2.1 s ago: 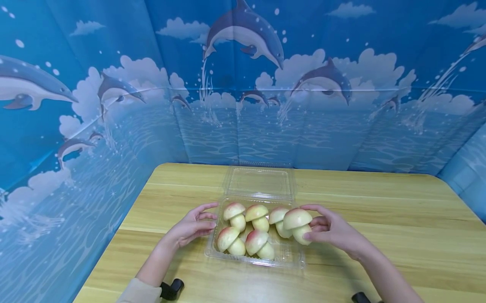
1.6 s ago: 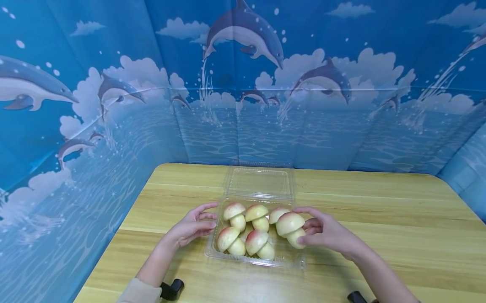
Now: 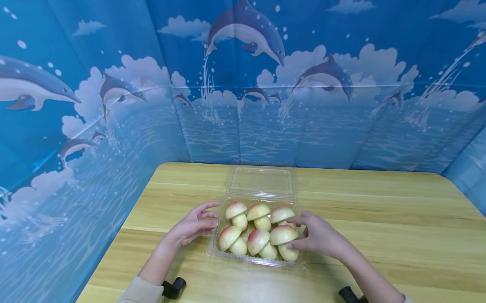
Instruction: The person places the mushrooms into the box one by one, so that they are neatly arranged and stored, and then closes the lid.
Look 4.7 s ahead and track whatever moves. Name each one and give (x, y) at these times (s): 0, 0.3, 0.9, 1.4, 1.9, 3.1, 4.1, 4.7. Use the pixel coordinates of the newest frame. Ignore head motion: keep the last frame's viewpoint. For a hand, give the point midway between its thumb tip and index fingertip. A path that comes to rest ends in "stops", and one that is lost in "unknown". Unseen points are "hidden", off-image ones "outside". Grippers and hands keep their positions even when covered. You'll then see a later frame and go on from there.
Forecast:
right hand: (293, 233) (292, 236) (294, 237) (298, 233) (305, 219) (309, 200) (307, 187) (306, 184)

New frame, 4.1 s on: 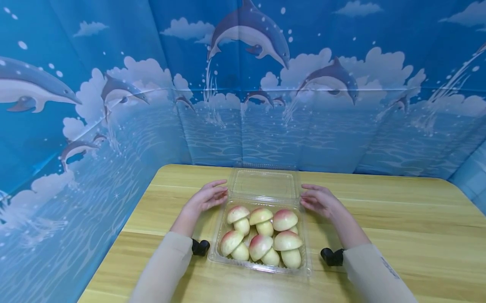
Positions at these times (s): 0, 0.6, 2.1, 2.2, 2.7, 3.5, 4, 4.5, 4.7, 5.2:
clear plastic box's hinged lid: (264, 184) (264, 183) (266, 170) (266, 170) (265, 171) (265, 193) (263, 217) (263, 231) (263, 233) (263, 235)
left hand: (234, 186) (235, 183) (231, 192) (232, 193) (232, 194) (229, 200) (230, 202) (230, 207) (230, 208) (227, 214)
right hand: (310, 191) (309, 188) (313, 194) (312, 195) (311, 202) (311, 207) (312, 210) (311, 209) (311, 210) (311, 214)

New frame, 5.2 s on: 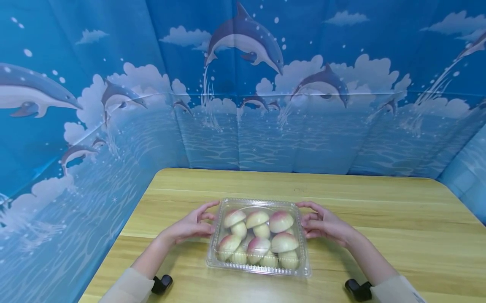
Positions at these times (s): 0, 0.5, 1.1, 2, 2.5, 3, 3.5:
left hand: (224, 216) (221, 226) (220, 236) (220, 240) stops
right hand: (306, 215) (309, 223) (312, 238) (312, 245) stops

